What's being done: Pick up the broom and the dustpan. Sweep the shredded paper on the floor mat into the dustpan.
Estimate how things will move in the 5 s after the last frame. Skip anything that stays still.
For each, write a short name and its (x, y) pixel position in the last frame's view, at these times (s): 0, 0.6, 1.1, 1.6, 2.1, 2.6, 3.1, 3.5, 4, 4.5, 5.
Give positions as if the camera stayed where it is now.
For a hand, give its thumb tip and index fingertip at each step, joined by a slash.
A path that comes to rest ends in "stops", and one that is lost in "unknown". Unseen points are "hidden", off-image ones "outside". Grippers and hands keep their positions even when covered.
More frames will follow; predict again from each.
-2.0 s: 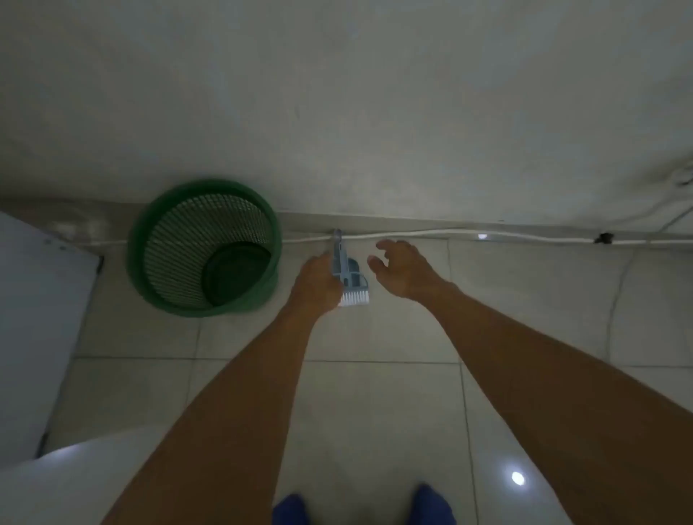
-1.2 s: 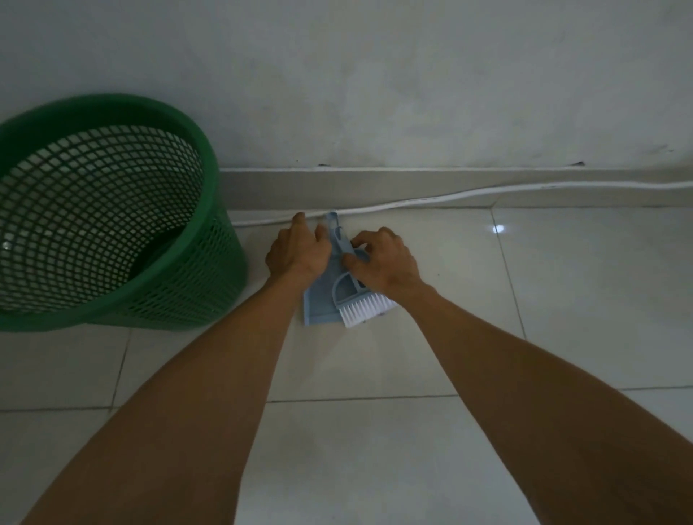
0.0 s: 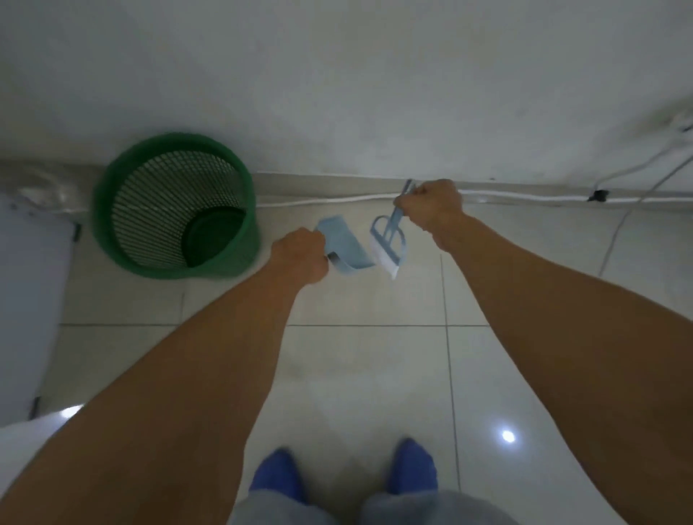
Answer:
small blue dustpan: (342, 244) hidden hidden hidden hidden hidden hidden hidden hidden outside outside
small blue hand broom with white bristles: (388, 242) hidden hidden hidden hidden hidden hidden hidden hidden outside outside

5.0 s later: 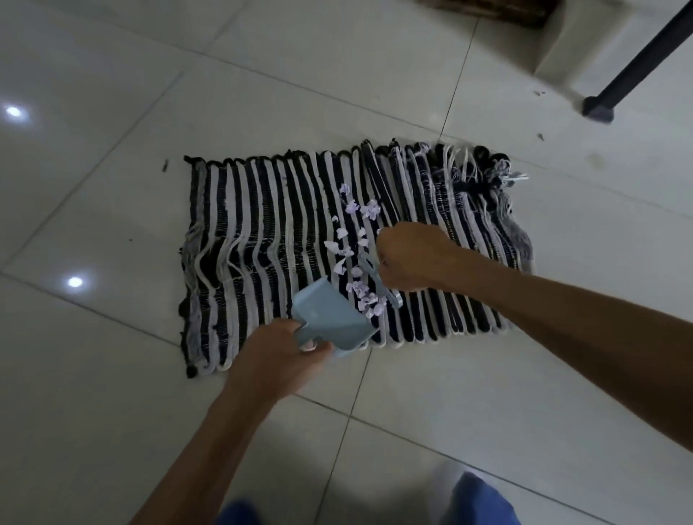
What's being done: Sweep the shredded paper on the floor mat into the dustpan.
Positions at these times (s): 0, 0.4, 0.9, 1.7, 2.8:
small blue dustpan: (331, 317) (338, 320) (327, 318) (331, 322) (345, 311)
small blue hand broom with white bristles: (379, 279) (349, 303) (337, 266) (373, 292) (365, 283)
left hand: (328, 340)/(307, 354) (333, 342)/(315, 358) (324, 339)/(307, 362) (326, 349)/(310, 363) (344, 339)/(329, 358)
right hand: (385, 266)/(399, 264) (354, 288)/(357, 287) (340, 260)/(355, 263) (378, 283)/(392, 287) (380, 280)/(390, 292)

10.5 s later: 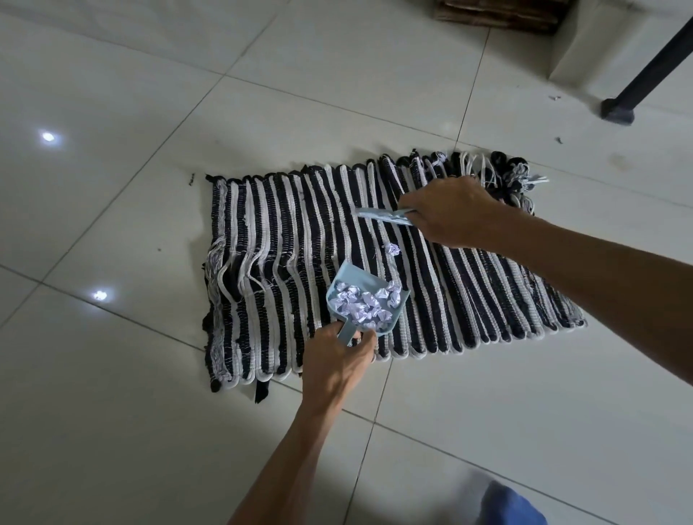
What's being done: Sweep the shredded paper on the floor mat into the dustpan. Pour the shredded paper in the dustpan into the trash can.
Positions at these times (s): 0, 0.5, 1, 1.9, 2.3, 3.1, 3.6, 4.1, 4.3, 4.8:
small blue dustpan: hidden hidden (356, 309) (354, 312) (328, 233) hidden hidden hidden hidden hidden
small blue hand broom with white bristles: (384, 215) (373, 295) (370, 239) (362, 287) (340, 209) hidden hidden hidden hidden hidden
pile of shredded white paper: hidden hidden (354, 309) (350, 309) (323, 235) hidden hidden hidden hidden hidden
right hand: (408, 207)/(403, 211) (406, 298)/(393, 287) (397, 237)/(395, 235) (379, 274)/(385, 280) (363, 187)/(364, 194) unknown

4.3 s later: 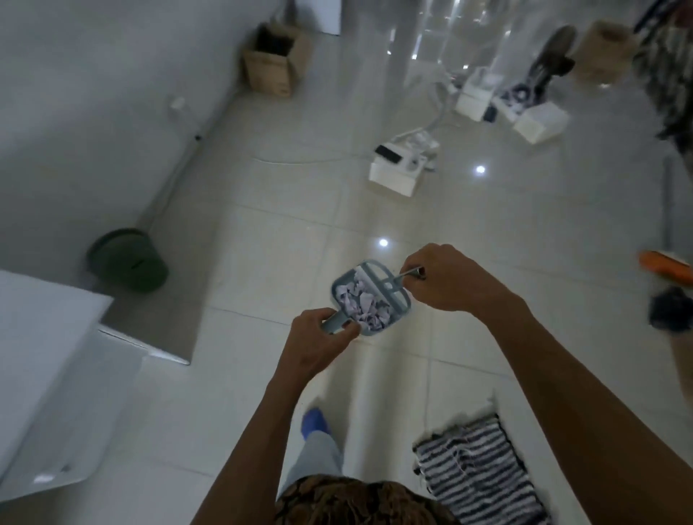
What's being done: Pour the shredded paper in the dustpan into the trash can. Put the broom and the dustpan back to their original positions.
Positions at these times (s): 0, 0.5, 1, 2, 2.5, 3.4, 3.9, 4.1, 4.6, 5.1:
small blue dustpan: (368, 300) (238, 196) (153, 146) (75, 176) (114, 237) (117, 240) (150, 200) (166, 206) (176, 221) (179, 223)
small blue hand broom with white bristles: (382, 287) (245, 180) (153, 131) (63, 157) (105, 226) (122, 221) (164, 185) (178, 196) (182, 217) (186, 219)
pile of shredded white paper: (363, 304) (255, 229) (180, 200) (115, 221) (137, 263) (141, 269) stops
left hand: (358, 327)/(347, 335) (216, 218)/(231, 233) (145, 155)/(170, 177) (81, 177)/(102, 183) (119, 238)/(129, 237) (123, 239)/(131, 243) (147, 204)/(144, 203) (158, 208)/(155, 207) (163, 216)/(156, 218) (163, 219)/(159, 223)
right hand: (410, 278)/(403, 287) (258, 161)/(258, 172) (164, 110)/(166, 122) (59, 138)/(64, 148) (106, 214)/(113, 216) (119, 212)/(122, 214) (155, 179)/(156, 178) (165, 189)/(169, 193) (169, 211)/(170, 214) (169, 211)/(168, 212)

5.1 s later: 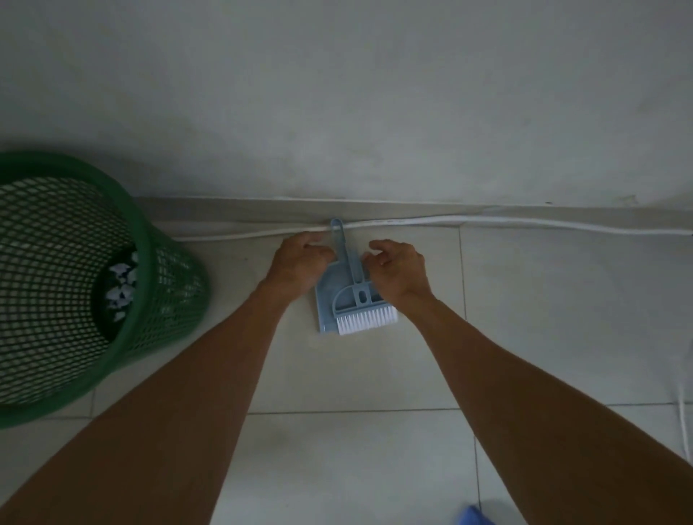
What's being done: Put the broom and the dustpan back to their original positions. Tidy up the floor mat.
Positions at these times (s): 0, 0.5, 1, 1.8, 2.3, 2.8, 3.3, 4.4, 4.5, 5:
left hand: (333, 252)/(324, 238) (317, 200)/(325, 217) unknown
right hand: (369, 254)/(371, 244) (376, 215)/(391, 199) unknown

